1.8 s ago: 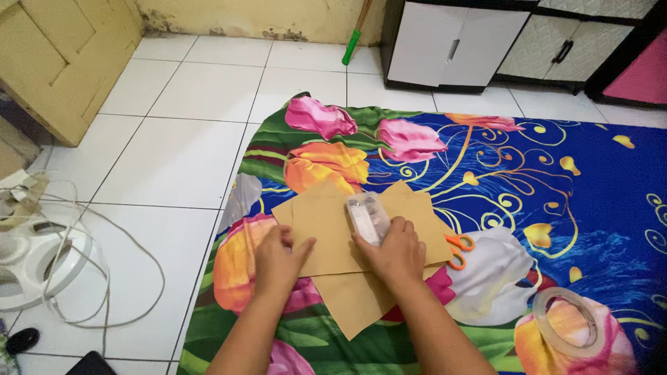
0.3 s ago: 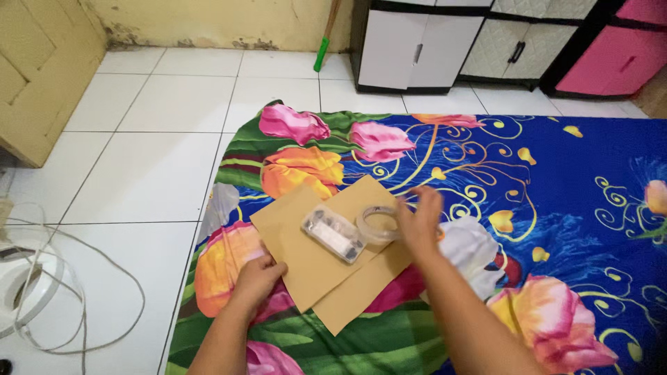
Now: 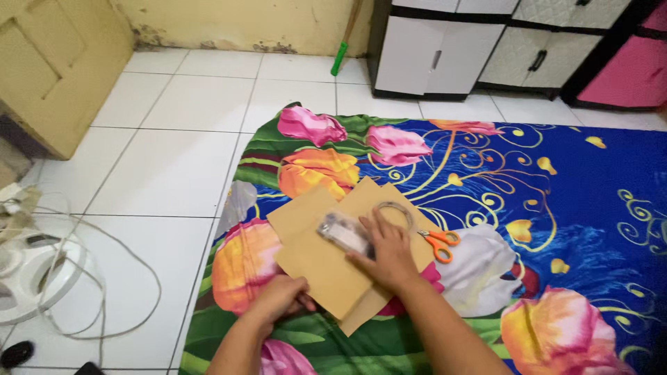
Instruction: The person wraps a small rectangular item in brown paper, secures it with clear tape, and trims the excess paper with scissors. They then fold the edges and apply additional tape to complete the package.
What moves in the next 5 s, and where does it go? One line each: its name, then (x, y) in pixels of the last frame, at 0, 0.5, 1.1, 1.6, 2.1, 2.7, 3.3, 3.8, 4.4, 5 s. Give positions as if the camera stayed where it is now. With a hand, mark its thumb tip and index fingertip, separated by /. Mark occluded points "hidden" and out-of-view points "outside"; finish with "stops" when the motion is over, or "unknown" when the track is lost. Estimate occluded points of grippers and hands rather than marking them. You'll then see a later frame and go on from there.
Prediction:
small clear plastic box: (346, 235) (344, 258) (343, 262) (344, 258) (346, 257) (346, 259) (346, 262) (349, 263) (347, 266) (343, 256)
brown wrapping paper with printed side: (346, 256) (353, 241) (351, 241) (350, 242) (351, 241) (351, 238) (351, 238) (355, 237) (336, 237) (330, 234)
left hand: (306, 285)/(313, 298) (309, 282)/(320, 299) (304, 276)/(320, 291) (337, 270)/(332, 260) (323, 256)/(305, 244) (319, 253)/(311, 258) (319, 253)/(308, 257) (317, 256)/(294, 236) (329, 281)/(304, 262) (325, 268)/(314, 262)
right hand: (351, 258)/(365, 220) (353, 288)/(360, 242) (344, 292)/(364, 251) (357, 280)/(362, 261) (358, 279)/(360, 253) (362, 277)/(363, 253) (355, 283)/(364, 254) (357, 280)/(402, 244) (369, 268)/(383, 212) (363, 268)/(367, 257)

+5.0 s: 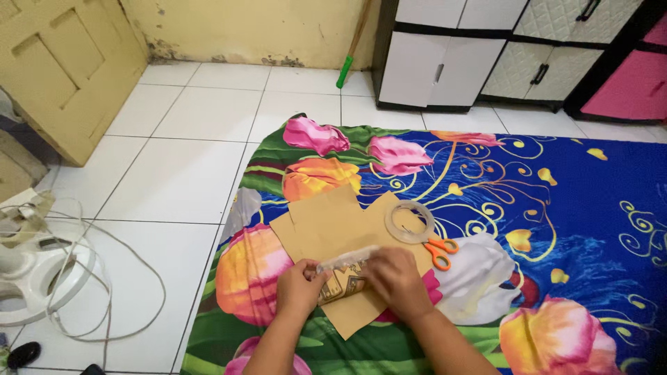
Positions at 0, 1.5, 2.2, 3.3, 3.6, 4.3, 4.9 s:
small clear plastic box: (346, 264) (336, 255) (343, 253) (326, 247) (328, 247) (333, 248) (335, 247)
brown wrapping paper with printed side: (333, 242) (333, 231) (335, 228) (326, 220) stops
left hand: (329, 274)/(317, 268) (326, 300)/(289, 260) (276, 253)/(266, 218) (339, 284)/(342, 257) (339, 288)/(342, 258) (340, 289)/(343, 259) (345, 284)/(345, 258)
right hand: (365, 274)/(369, 264) (357, 267)/(370, 254) (364, 262)/(376, 243) (348, 238)/(343, 231) (348, 236)/(343, 229) (363, 226)/(357, 220) (413, 236)/(412, 226)

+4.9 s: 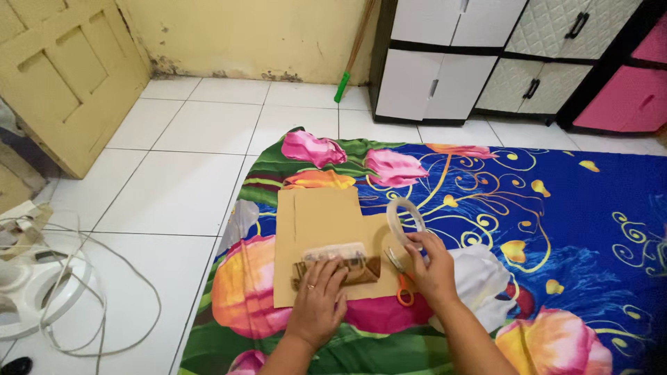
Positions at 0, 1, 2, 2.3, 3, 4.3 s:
small clear plastic box: (333, 257) (361, 270) stops
roll of clear tape: (406, 222) (379, 243) (379, 253) (380, 254) (380, 253) (376, 248)
left hand: (344, 295)/(343, 269) (359, 248)/(351, 236) (353, 228)/(358, 240) (369, 230)/(368, 240) (372, 224)/(367, 237) (362, 216)/(359, 230)
right hand: (410, 247)/(410, 238) (416, 231)/(394, 234) (410, 242)/(393, 249) (408, 243)/(396, 262) (412, 237)/(392, 258) (409, 246)/(379, 252)

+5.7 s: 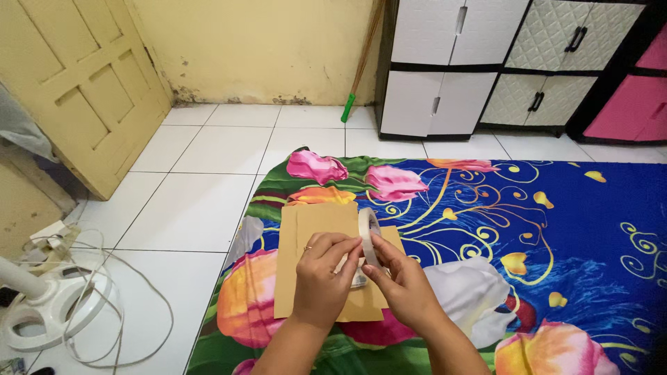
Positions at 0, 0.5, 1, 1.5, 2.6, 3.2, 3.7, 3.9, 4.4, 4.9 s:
roll of clear tape: (370, 239) (370, 244) (378, 268) (376, 241) (431, 226) (468, 227) (468, 226) (461, 226) (438, 244) (447, 231)
left hand: (357, 251)/(357, 240) (356, 256)/(353, 252) (338, 227)/(334, 230) (336, 236)/(330, 238) (337, 239)/(342, 237) (419, 231)/(415, 239) (442, 266)/(428, 262) (457, 277)/(448, 235) (437, 265)/(442, 242) (408, 222)/(402, 209)
right hand: (365, 269)/(367, 235) (365, 274)/(368, 239) (372, 266)/(380, 230) (381, 259)/(386, 225) (449, 228)/(447, 204) (484, 231)/(486, 208) (476, 235)/(483, 207) (465, 238)/(476, 202) (470, 244)/(461, 218) (444, 238)/(462, 226)

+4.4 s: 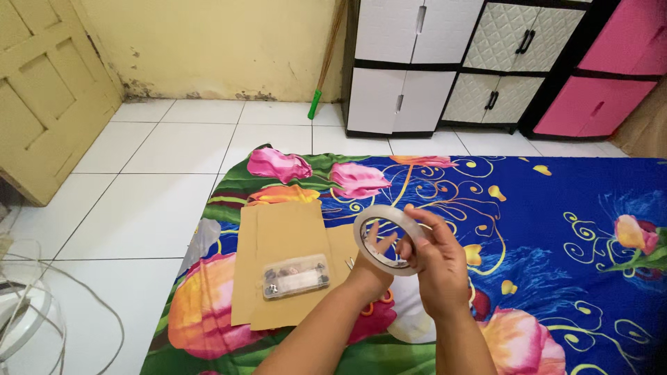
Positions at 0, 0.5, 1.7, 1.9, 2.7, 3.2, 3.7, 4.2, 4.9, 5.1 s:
roll of clear tape: (388, 240) (396, 226) (362, 244) (357, 258) (343, 261) (315, 250) (297, 252) (308, 255) (319, 256) (317, 254)
orange-handled scissors: (373, 297) (373, 297) (373, 297) (373, 297) (373, 297) (359, 288) (367, 235) (311, 223) (329, 218) (332, 216)
left hand: (392, 260)/(397, 236) (357, 219)/(350, 205) (344, 221)/(341, 222) (334, 210)/(333, 215) (322, 167)/(328, 175) (314, 155)/(325, 162) (309, 160)/(319, 170) (317, 163)/(326, 173) (333, 154)/(343, 164) (333, 155)/(341, 165)
right hand: (417, 239)/(410, 213) (392, 234)/(410, 221) (351, 245)/(376, 221) (348, 246)/(378, 221) (369, 239)/(370, 229) (362, 306)/(380, 290) (387, 252)/(390, 234) (378, 225)/(383, 207) (391, 209)/(387, 196) (393, 209)/(392, 193)

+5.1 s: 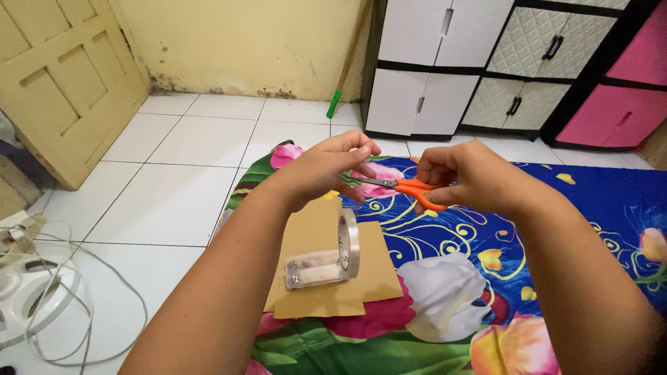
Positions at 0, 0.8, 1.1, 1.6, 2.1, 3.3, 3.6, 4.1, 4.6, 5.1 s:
roll of clear tape: (349, 243) (360, 249) (363, 250) (355, 246) (376, 242) (376, 251) (377, 241) (385, 219) (367, 234) (387, 232)
orange-handled scissors: (403, 186) (409, 196) (413, 192) (422, 193) (417, 209) (422, 221) (434, 205) (417, 207) (442, 204) (454, 189)
left hand: (369, 148)/(375, 158) (386, 145)/(387, 154) (390, 141)/(392, 150) (375, 137)/(379, 143) (414, 182)/(403, 127) (391, 227)/(359, 161) (391, 214)/(365, 150) (397, 188)/(375, 125) (378, 165)/(360, 110) (380, 172)/(377, 111)
right hand: (423, 203)/(423, 188) (426, 221)/(431, 198) (424, 217)/(437, 196) (442, 220)/(447, 203) (437, 231)/(446, 209) (440, 238)/(438, 225) (440, 234)/(446, 206) (379, 228)/(403, 209) (421, 232)/(438, 204) (451, 235)/(473, 186)

